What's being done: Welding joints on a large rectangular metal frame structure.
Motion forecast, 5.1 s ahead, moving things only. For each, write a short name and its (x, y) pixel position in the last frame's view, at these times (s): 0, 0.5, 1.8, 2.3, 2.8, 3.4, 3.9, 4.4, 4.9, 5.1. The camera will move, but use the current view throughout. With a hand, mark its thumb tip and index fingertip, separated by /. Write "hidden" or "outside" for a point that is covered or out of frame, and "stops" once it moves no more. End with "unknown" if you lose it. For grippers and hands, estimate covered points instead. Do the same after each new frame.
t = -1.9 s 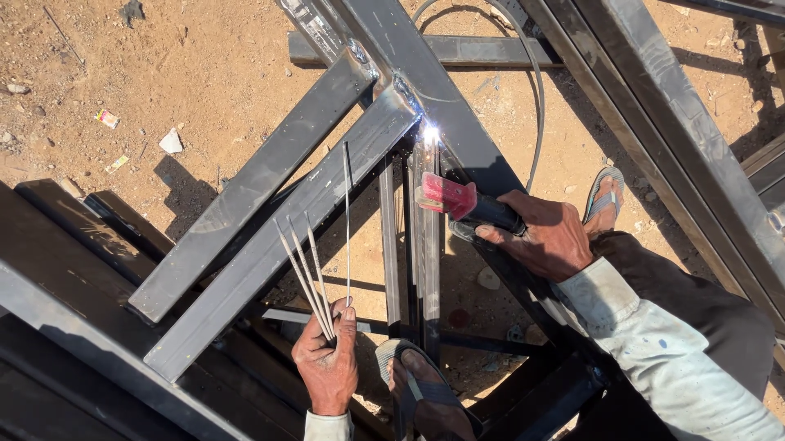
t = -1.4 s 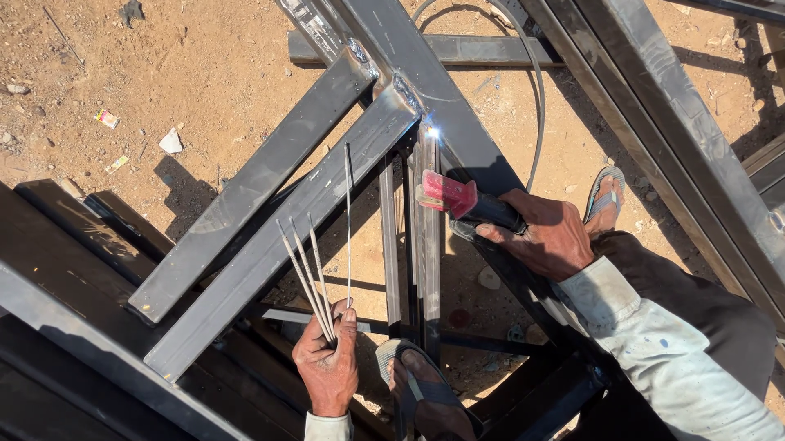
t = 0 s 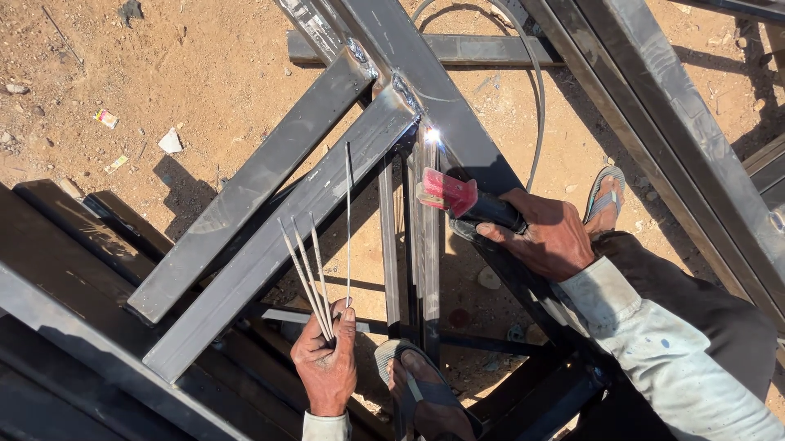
red and black electrode holder: (475, 205) (478, 212) (475, 204) (475, 203) (475, 202) (475, 203) (475, 202) (475, 207) (465, 195) (464, 192)
bunch of welding rods: (321, 278) (324, 282) (325, 281) (326, 279) (326, 281) (328, 282) (338, 284) (369, 267) (353, 280) (351, 281)
left hand: (350, 314)/(345, 302) (349, 315)/(344, 302) (350, 315)/(346, 304) (349, 313)/(346, 303) (349, 315)/(346, 304) (350, 316)/(346, 303) (356, 318)/(351, 305) (385, 306)/(382, 294) (374, 315)/(369, 302) (372, 316)/(368, 303)
right hand: (481, 232)/(501, 206) (483, 238)/(498, 206) (479, 230)/(502, 208) (479, 231)/(502, 206) (480, 230)/(501, 206) (481, 230)/(502, 209) (481, 230)/(501, 207) (479, 235)/(494, 202) (474, 223)/(489, 190) (473, 223)/(490, 190)

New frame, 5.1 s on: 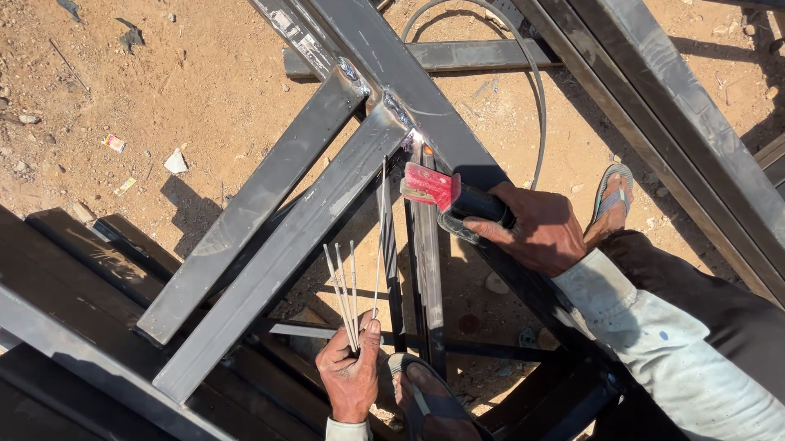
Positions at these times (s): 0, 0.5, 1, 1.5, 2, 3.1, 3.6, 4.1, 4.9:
bunch of welding rods: (353, 290) (350, 292) (350, 293) (346, 292) (346, 295) (338, 302) stops
left hand: (375, 325)/(371, 312) (373, 326)/(368, 314) (372, 327)/(366, 314) (369, 328)/(364, 315) (369, 329)/(364, 317) (362, 332)/(356, 320) stops

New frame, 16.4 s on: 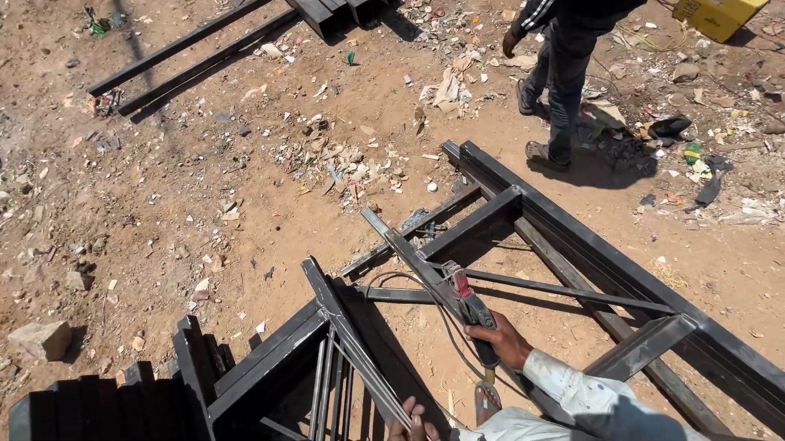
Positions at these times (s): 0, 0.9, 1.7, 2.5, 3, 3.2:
red and black electrode holder: (473, 312) (499, 238) (322, 160) (334, 252) (319, 390) (318, 379)
bunch of welding rods: (375, 383) (328, 402) (280, 239) (272, 376) (313, 440) (308, 431)
left hand: (409, 410)/(403, 394) outside/(360, 430) (297, 245)/(298, 239) (308, 394)/(306, 380) outside/(333, 434) outside/(335, 430)
right hand: (469, 326)/(470, 327) (498, 255)/(485, 251) (346, 172)/(351, 151) (350, 267)/(334, 264) (360, 408)/(328, 395) (365, 404)/(337, 390)

